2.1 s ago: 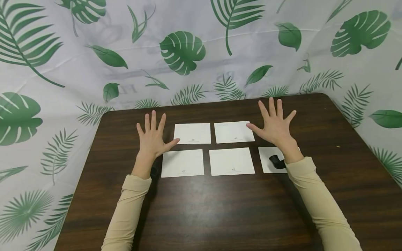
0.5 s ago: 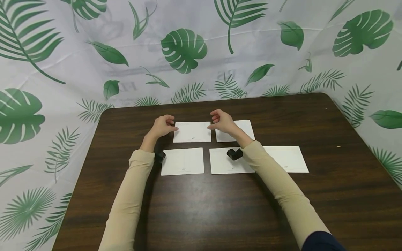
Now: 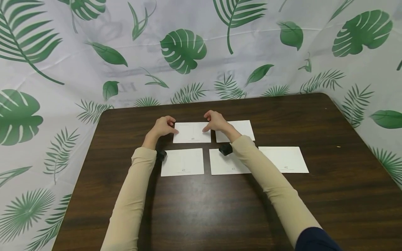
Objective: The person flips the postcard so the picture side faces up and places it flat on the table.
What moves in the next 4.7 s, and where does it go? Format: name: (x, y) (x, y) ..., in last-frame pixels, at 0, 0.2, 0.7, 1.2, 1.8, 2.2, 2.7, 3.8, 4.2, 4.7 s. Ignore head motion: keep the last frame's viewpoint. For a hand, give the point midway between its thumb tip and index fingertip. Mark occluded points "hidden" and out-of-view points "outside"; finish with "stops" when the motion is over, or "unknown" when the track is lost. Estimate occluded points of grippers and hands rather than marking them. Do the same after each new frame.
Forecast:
pink postcard with white back: (192, 132) (192, 132) (192, 132) (192, 131) (191, 130) (189, 129) (188, 125) (188, 120) stops
left hand: (178, 127) (178, 127) (178, 127) (178, 128) (176, 128) (173, 128) (171, 126) (171, 122) stops

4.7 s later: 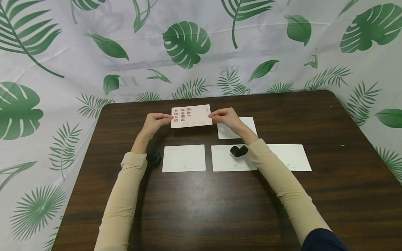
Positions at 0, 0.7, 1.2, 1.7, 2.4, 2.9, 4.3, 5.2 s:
pink postcard with white back: (191, 116) (191, 123) (191, 127) stops
left hand: (173, 118) (175, 124) (175, 128) (176, 130) (178, 127) (184, 124) (224, 122) (225, 122)
right hand: (213, 117) (209, 123) (208, 127) (209, 130) (209, 130) (215, 120) (246, 117) (249, 120)

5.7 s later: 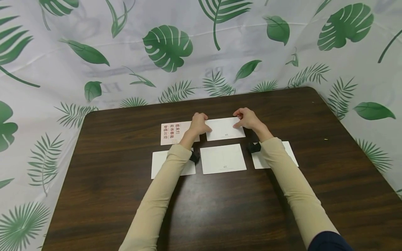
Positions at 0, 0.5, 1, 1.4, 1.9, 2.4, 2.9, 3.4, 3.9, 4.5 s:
red postcard with white back: (225, 128) (225, 128) (225, 128) (225, 128) (226, 126) (226, 118) (225, 116) (226, 118) (225, 125) (226, 127)
right hand: (236, 121) (237, 122) (236, 121) (238, 121) (242, 124) (245, 118) (244, 114) (246, 116) (242, 121) (242, 124)

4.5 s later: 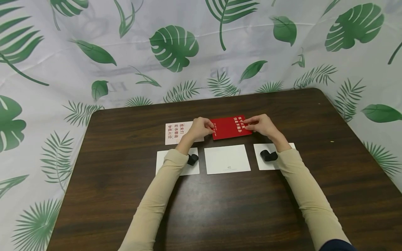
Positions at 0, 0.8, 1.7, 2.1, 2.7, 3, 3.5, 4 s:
left hand: (215, 130) (215, 128) (199, 127) (188, 132) (168, 143) (162, 149) (159, 155) (160, 156)
right hand: (247, 125) (246, 126) (227, 127) (211, 133) (197, 145) (193, 148) (193, 152) (193, 153)

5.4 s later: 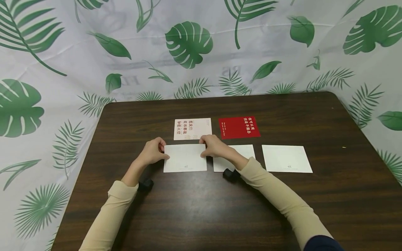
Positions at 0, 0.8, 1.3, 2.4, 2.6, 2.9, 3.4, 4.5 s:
blue postcard with large white characters: (185, 158) (181, 151) (177, 155) (179, 159) stops
left hand: (168, 152) (162, 151) (159, 155) (162, 160) (163, 161) (163, 162) (164, 161) (212, 151)
right hand: (203, 151) (203, 150) (201, 152) (198, 161) (198, 161) (198, 161) (198, 160) (234, 147)

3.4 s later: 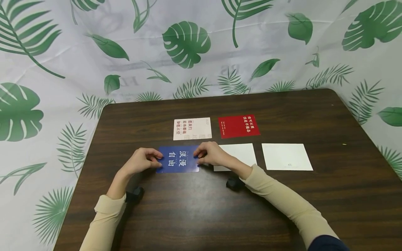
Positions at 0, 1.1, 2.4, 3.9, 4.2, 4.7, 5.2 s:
left hand: (164, 161) (212, 151) (219, 149) (219, 151) (219, 149) (215, 154) (213, 156)
right hand: (197, 159) (234, 146) (247, 147) (255, 151) (256, 147) (256, 151) (251, 156)

